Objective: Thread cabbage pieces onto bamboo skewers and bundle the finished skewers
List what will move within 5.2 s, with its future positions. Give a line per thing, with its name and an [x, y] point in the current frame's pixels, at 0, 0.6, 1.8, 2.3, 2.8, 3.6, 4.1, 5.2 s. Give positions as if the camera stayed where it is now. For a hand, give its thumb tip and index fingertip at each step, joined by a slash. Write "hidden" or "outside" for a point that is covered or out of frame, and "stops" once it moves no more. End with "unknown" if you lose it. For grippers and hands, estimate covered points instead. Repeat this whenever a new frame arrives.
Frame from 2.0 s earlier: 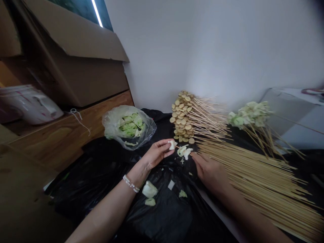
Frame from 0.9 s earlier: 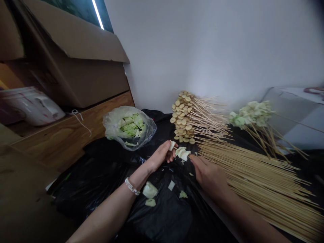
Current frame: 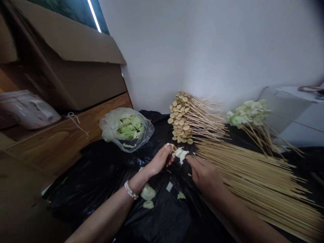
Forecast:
bamboo skewer with cabbage pieces: [182, 155] [179, 155] [254, 112] hidden hidden hidden hidden hidden
pale cabbage chunk: [148, 192] [148, 192] [148, 192] [148, 192] [146, 193] [182, 155] [177, 154] [177, 152]
left hand: [171, 145]/[177, 151] [170, 144]/[175, 148] [171, 144]/[172, 142] [168, 141]/[171, 142] [162, 138]/[170, 143] [179, 155]/[181, 153] [176, 151]/[178, 149] [176, 155]/[179, 146]
right hand: [192, 163]/[184, 160] [191, 161]/[192, 173] [263, 120]/[268, 122] [237, 131]/[233, 129] [146, 201]/[145, 191] [180, 158]/[181, 153] [178, 161]/[176, 152] [181, 156]/[179, 151]

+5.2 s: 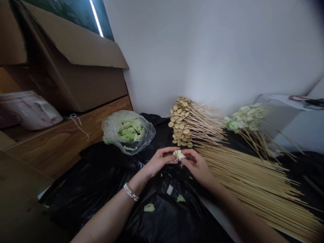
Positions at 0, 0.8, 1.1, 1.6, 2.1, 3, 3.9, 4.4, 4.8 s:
left hand: [178, 158]/[180, 149] [176, 160]/[180, 146] [172, 159]/[178, 148] [182, 162]/[182, 153] [181, 162]/[183, 152] [176, 159]/[178, 153] [177, 163]/[181, 155] [176, 165]/[180, 159] [174, 159]/[179, 150]
right hand: [182, 159]/[181, 154] [183, 161]/[181, 158] [189, 153]/[188, 153] [181, 162]/[180, 159] [185, 158]/[182, 159] [182, 163]/[179, 162] [178, 165]/[177, 158] [181, 165]/[178, 161] [208, 153]/[206, 156]

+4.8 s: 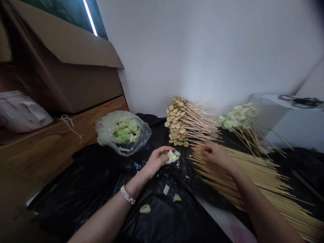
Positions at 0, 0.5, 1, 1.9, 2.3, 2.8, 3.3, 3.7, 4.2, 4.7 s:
bamboo skewer: hidden hidden [199, 159] [181, 156] stops
left hand: [170, 159]/[175, 150] [171, 158]/[175, 150] [172, 157]/[174, 149] [170, 157]/[172, 150] [169, 157]/[172, 150] [170, 156]/[172, 149] [172, 152]/[173, 150] [173, 153]/[172, 149] [172, 154]/[169, 154] [172, 154]/[170, 154]
right hand: [204, 152]/[202, 154] [206, 157]/[204, 160] [207, 166]/[206, 170] [186, 161]/[179, 156] [186, 162]/[180, 156] [185, 163]/[179, 157] [185, 161]/[179, 156] [184, 159]/[178, 157] [185, 161]/[180, 156] [183, 161]/[180, 160]

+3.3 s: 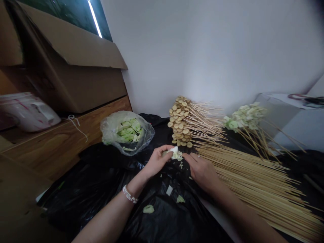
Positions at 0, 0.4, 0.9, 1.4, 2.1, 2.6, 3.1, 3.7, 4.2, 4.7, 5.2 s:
pale cabbage chunk: [175, 153] [176, 154] [177, 154] [178, 155] [179, 154] [178, 157] [178, 156] [178, 155] [181, 148] [184, 146] [184, 146]
bamboo skewer: [183, 157] [184, 157] [184, 158] [184, 159] [185, 157] [184, 159] [184, 159] [184, 158] [188, 152] [191, 150] [191, 150]
small pale green cabbage scrap: hidden hidden hidden hidden [183, 167] [183, 167] [183, 167] [183, 167] [183, 167] [183, 168] [176, 157]
left hand: [175, 153]/[177, 150] [176, 154]/[176, 150] [175, 154]/[172, 154] [175, 154]/[173, 154] [168, 154]/[168, 141] [166, 146]/[166, 137] [165, 145]/[165, 137] [169, 147]/[168, 148] [173, 148]/[174, 149] [181, 171]/[188, 165] [176, 157]/[175, 156]
right hand: [189, 162]/[182, 156] [187, 160]/[182, 157] [189, 162]/[183, 156] [187, 162]/[184, 161] [189, 161]/[185, 159] [188, 163]/[185, 164] [188, 163]/[184, 161] [189, 161]/[184, 160] [193, 157]/[188, 154] [194, 154]/[190, 152] [194, 154]/[190, 152]

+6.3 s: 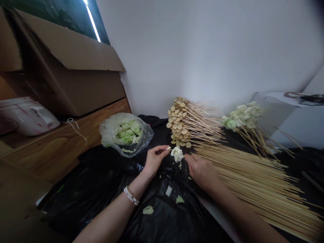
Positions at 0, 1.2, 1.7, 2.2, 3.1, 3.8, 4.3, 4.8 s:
pale cabbage chunk: [177, 154] [189, 150] [186, 150] [184, 148] [177, 150] [176, 152] stops
bamboo skewer: [184, 157] [195, 155] [193, 154] [191, 152] [184, 153] [183, 155] stops
small white cabbage scrap: hidden [179, 155] [177, 155] [173, 155] [167, 147] stops
left hand: [171, 151]/[169, 148] [174, 156]/[174, 151] [169, 161]/[179, 150] [171, 157]/[172, 157] [166, 147]/[164, 146] stops
right hand: [187, 161]/[186, 161] [199, 156]/[197, 157] [197, 155]/[194, 154] [196, 155]/[190, 151] [191, 158]/[185, 152] [190, 160]/[183, 153] [189, 161]/[183, 153] [188, 162]/[183, 160]

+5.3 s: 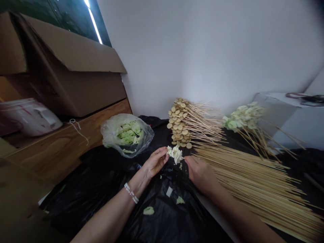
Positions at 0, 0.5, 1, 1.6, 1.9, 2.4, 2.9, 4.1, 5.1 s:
pale cabbage chunk: [176, 154] [176, 155] [176, 156] [175, 155] [170, 149] [168, 148] [167, 149] [168, 150] [188, 115]
bamboo skewer: [184, 158] [183, 159] [183, 160] [182, 160] [180, 156] [179, 157] [178, 158] [179, 158] [204, 131]
left hand: [168, 151]/[165, 149] [168, 152]/[166, 149] [168, 152]/[167, 149] [169, 153]/[167, 150] [161, 143]/[163, 142] [169, 151]/[170, 146] [175, 156]/[172, 144] [178, 159]/[175, 145] [169, 148]/[171, 145]
right hand: [189, 163]/[185, 166] [188, 162]/[184, 166] [188, 163]/[183, 167] [185, 161]/[183, 167] [185, 159]/[181, 161] [184, 161]/[179, 162] [184, 163]/[179, 163] [184, 162]/[179, 165] [210, 139]/[207, 140]

